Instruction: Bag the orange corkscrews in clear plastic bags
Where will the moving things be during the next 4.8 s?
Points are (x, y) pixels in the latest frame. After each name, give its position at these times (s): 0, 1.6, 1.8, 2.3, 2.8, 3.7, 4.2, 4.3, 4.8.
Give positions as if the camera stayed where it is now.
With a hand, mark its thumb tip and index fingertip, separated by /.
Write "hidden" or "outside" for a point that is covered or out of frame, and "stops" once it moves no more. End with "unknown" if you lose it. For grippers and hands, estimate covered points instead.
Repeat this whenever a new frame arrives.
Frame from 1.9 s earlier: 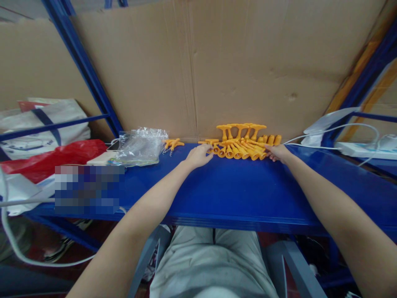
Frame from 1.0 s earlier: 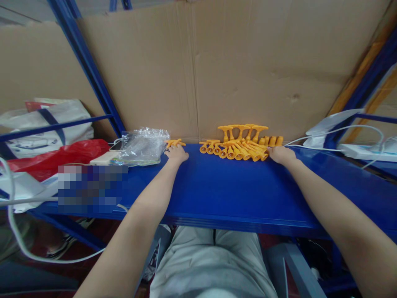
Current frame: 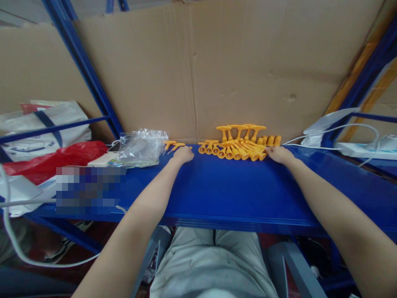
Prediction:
orange T-handle corkscrew: hidden (204, 162) (204, 162) (206, 162) (206, 161) (206, 151) (210, 148) stops
orange corkscrew sleeve: hidden hidden hidden (262, 140) (268, 142) (281, 146) (247, 147) (242, 149) (238, 150)
left hand: (190, 153)/(190, 154) (197, 160)/(201, 159) (198, 161)/(201, 160) (199, 161)/(202, 159) (200, 161)/(202, 159) (202, 154)/(203, 149) (209, 152)/(207, 146) stops

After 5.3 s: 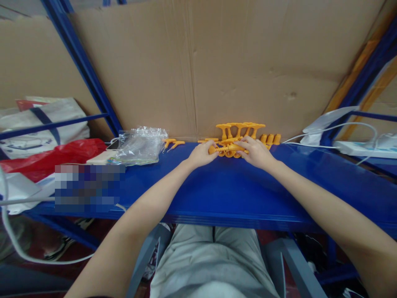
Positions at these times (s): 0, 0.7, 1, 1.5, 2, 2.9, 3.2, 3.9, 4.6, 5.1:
orange T-handle corkscrew: (213, 150) (214, 149) (213, 148) (213, 147) (212, 147) (211, 147) (211, 148) (212, 148) (244, 133) (249, 139)
orange corkscrew sleeve: (234, 147) (234, 146) (234, 148) (233, 147) (233, 147) (231, 148) (232, 148) (232, 148) (261, 133) (264, 142)
left hand: (217, 153)/(216, 148) (216, 151)/(216, 148) (217, 151)/(217, 147) (217, 151)/(216, 147) (218, 150)/(214, 146) (220, 149)/(212, 147) (221, 150)/(213, 147) (221, 151)/(213, 147) (200, 145)/(198, 130) (188, 151)/(179, 145)
right hand: (237, 150)/(230, 144) (237, 148)/(236, 144) (238, 142)/(239, 147) (238, 139)/(242, 152) (237, 147)/(237, 148) (234, 149)/(233, 147) (234, 143)/(237, 151) (233, 143)/(239, 151) (264, 133)/(266, 133) (264, 141)/(267, 142)

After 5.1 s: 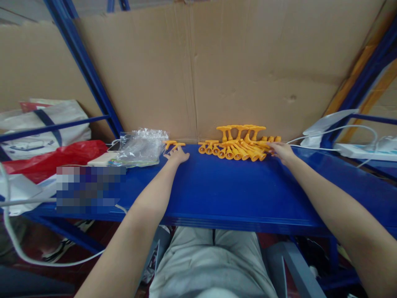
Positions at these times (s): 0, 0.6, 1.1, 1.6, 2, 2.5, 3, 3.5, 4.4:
orange T-handle corkscrew: (179, 145) (179, 145) (177, 145) (183, 148) (194, 152) (196, 155) stops
left hand: (188, 152)/(179, 147) (184, 152)/(175, 148) (182, 154)/(183, 150) (191, 155)/(196, 155) (195, 154)/(200, 153) (191, 155)/(194, 152) stops
right hand: (265, 143)/(268, 144) (266, 144)/(269, 149) (269, 146)/(268, 147) (268, 147)/(266, 145) (268, 147)/(266, 146) (269, 147)/(266, 146) (267, 141)/(262, 136) (265, 143)/(262, 139) (271, 132)/(270, 131)

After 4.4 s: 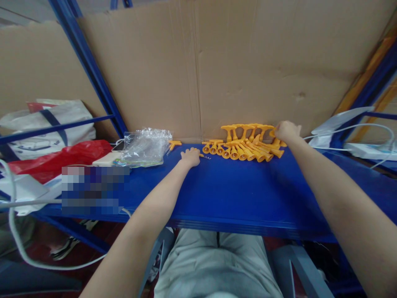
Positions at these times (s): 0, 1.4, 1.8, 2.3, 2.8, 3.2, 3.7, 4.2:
orange T-handle corkscrew: (200, 155) (206, 147) (212, 146) (215, 148) stops
orange corkscrew sleeve: (274, 132) (265, 141) (257, 145) (247, 148) (245, 147) (241, 147) (237, 149) (237, 149)
left hand: (195, 156)/(198, 153) (202, 148)/(204, 145) (209, 148)/(211, 145) (213, 150)/(216, 146) (213, 150)/(215, 147) (218, 151)/(219, 148) (222, 152)/(220, 147) (221, 152)/(219, 147)
right hand: (277, 131)/(276, 130) (259, 147)/(260, 139) (256, 148)/(252, 143) (246, 151)/(239, 145) (244, 150)/(237, 143) (242, 150)/(233, 142) (238, 152)/(230, 144) (237, 152)/(228, 144)

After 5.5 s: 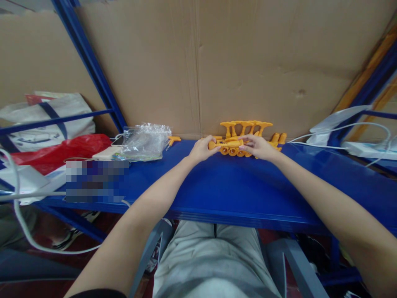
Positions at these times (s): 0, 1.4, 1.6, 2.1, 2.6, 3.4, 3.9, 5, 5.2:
right hand: (236, 147)/(236, 140) (238, 137)/(240, 147) (235, 146)/(236, 142) (238, 138)/(239, 148) (238, 137)/(241, 150) (237, 137)/(241, 148) (239, 136)/(239, 152) (235, 145)/(235, 147) (235, 146)/(235, 147)

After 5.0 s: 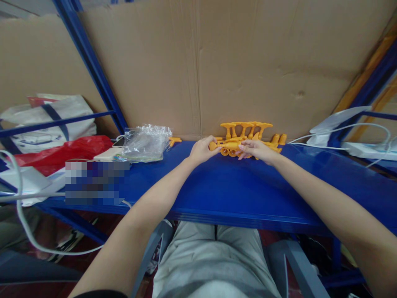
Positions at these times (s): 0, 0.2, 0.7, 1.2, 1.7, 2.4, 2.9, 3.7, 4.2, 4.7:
orange T-handle corkscrew: (175, 141) (175, 141) (175, 141) (175, 141) (175, 141) (175, 141) (175, 141) (180, 142) (198, 144) (197, 145)
left hand: (219, 148)/(215, 144) (219, 148)/(215, 144) (219, 148)/(215, 144) (219, 148)/(215, 144) (220, 148)/(215, 145) (188, 147)/(180, 141) (183, 149)/(172, 146) (185, 148)/(182, 147) (190, 147)/(189, 152) (191, 149)/(190, 151)

